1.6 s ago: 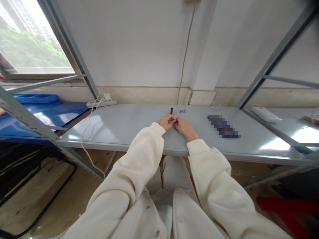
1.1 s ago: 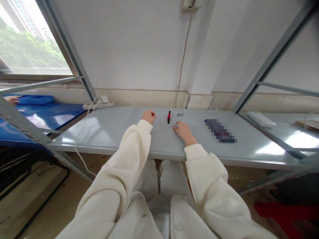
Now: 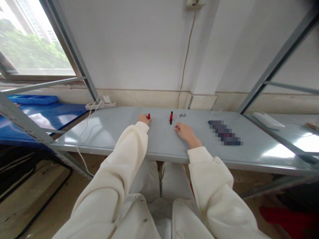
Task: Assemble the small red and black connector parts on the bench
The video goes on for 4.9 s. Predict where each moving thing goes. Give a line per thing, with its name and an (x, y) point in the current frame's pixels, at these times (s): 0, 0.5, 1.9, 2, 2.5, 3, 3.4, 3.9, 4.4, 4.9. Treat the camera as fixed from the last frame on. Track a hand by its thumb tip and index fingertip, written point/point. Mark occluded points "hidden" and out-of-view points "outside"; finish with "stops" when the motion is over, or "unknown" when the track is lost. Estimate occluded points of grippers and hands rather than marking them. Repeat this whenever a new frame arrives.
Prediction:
thin silver pin tool: (173, 127) (178, 117) (176, 121) (176, 121) (176, 120) hidden hidden hidden hidden hidden
left hand: (151, 120)/(149, 120) (153, 118)/(146, 111) (168, 120)/(168, 120) (167, 118)/(167, 119) (164, 118)/(165, 118) (171, 120)/(169, 121) (171, 121)/(168, 121) (153, 120)/(150, 119) (152, 120)/(150, 119) (146, 119)/(145, 120)
right hand: (176, 129)/(176, 128) (182, 121)/(182, 120) (180, 122)/(179, 122) (180, 122)/(179, 122) (178, 121)/(179, 122) (175, 121)/(176, 122) (172, 125)/(173, 124) (175, 126)/(175, 125) stops

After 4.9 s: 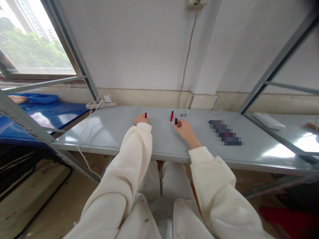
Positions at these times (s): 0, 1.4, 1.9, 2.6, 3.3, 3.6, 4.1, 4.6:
small black connector: (176, 121) (150, 116) stops
left hand: (147, 119)/(146, 119) (139, 114)/(136, 113) (139, 114)/(137, 112) (170, 121)/(173, 115) (166, 117)/(165, 116) (166, 117)/(166, 116) (169, 118)/(171, 115) (168, 121)/(170, 114)
right hand: (176, 126)/(176, 125) (151, 119)/(151, 118) (150, 119)/(151, 118) (183, 120)/(184, 116) (177, 122)/(178, 122) (174, 122)/(174, 122) stops

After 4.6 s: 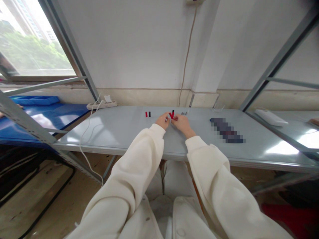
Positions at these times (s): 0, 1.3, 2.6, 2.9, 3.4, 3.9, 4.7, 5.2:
small red connector: (171, 116) (163, 116) (153, 114) stops
small red connector: (173, 115) (173, 115) (173, 115) (173, 115) (172, 116) (167, 118) (168, 115) (170, 117)
left hand: (169, 120)/(171, 113) (148, 112)/(148, 111) (171, 121)/(174, 114) (170, 119)/(172, 111) (172, 116)/(174, 115) (166, 118)/(166, 118) (166, 115)/(165, 114) (168, 116)/(168, 116)
right hand: (173, 121)/(174, 120) (163, 120)/(163, 119) (177, 118)/(180, 118) (176, 120)/(179, 118) (175, 119)/(177, 119) (176, 119)/(176, 119) (174, 120)/(173, 119) (173, 120)/(173, 118)

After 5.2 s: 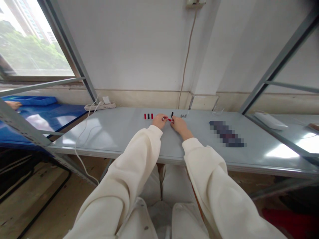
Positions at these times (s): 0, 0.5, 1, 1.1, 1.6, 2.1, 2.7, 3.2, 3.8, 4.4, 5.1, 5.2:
small red connector: (169, 119) (165, 113) (156, 116) stops
small black connector: (172, 114) (172, 114) (172, 114) (172, 114) (172, 114) (172, 114) (172, 114) (172, 115) (171, 115) (166, 112) (163, 111) (162, 111)
thin silver pin tool: hidden (170, 118) (167, 120) (167, 120) (167, 120) (167, 120) (173, 115) (178, 111) (178, 112) hidden hidden hidden
left hand: (168, 119)/(167, 118) (165, 112)/(165, 112) (156, 113)/(157, 114) (155, 114)/(157, 114) (155, 114)/(156, 114) (155, 114)/(157, 114) (164, 112)/(167, 107) (173, 117)/(176, 110) (171, 116)/(171, 115) (162, 115)/(162, 113) (159, 113)/(159, 111) (158, 112)/(158, 110)
right hand: (173, 123)/(172, 121) (171, 122)/(171, 116) (171, 122)/(170, 121) (171, 122)/(170, 121) (171, 122)/(171, 121) (171, 122)/(171, 121) (178, 117)/(178, 116) (182, 115)/(182, 113) (180, 114)/(180, 113) (172, 116)/(171, 116) stops

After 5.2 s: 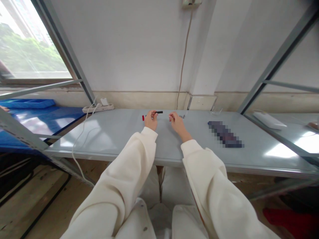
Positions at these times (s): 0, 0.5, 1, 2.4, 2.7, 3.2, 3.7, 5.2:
left hand: (156, 114)/(156, 112) (163, 118)/(163, 110) (162, 120)/(164, 109) (150, 116)/(151, 112) (150, 116)/(152, 113) (151, 116)/(152, 113) (156, 118)/(158, 117) (158, 119)/(159, 118)
right hand: (170, 117)/(168, 117) (169, 117)/(168, 117) (170, 116)/(169, 116) (160, 121)/(160, 121) (158, 121)/(159, 120) (159, 122)/(161, 119) (165, 122)/(166, 119) (168, 121)/(168, 122)

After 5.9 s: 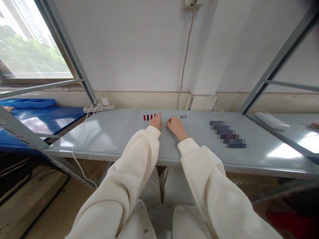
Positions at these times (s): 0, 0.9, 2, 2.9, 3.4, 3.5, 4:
small black connector: hidden (165, 116) (163, 116) (166, 117) (162, 119) (161, 120) (172, 117)
left hand: (161, 119)/(161, 114) (162, 116)/(163, 115) (159, 113)/(158, 121) (163, 115)/(162, 119) (162, 114)/(161, 118) (162, 115)/(161, 117) (164, 121)/(165, 121)
right hand: (170, 121)/(169, 122) (168, 111)/(168, 120) (167, 111)/(167, 121) (167, 112)/(168, 117) (162, 118)/(162, 120) (161, 120)/(161, 120) (170, 119)/(171, 118)

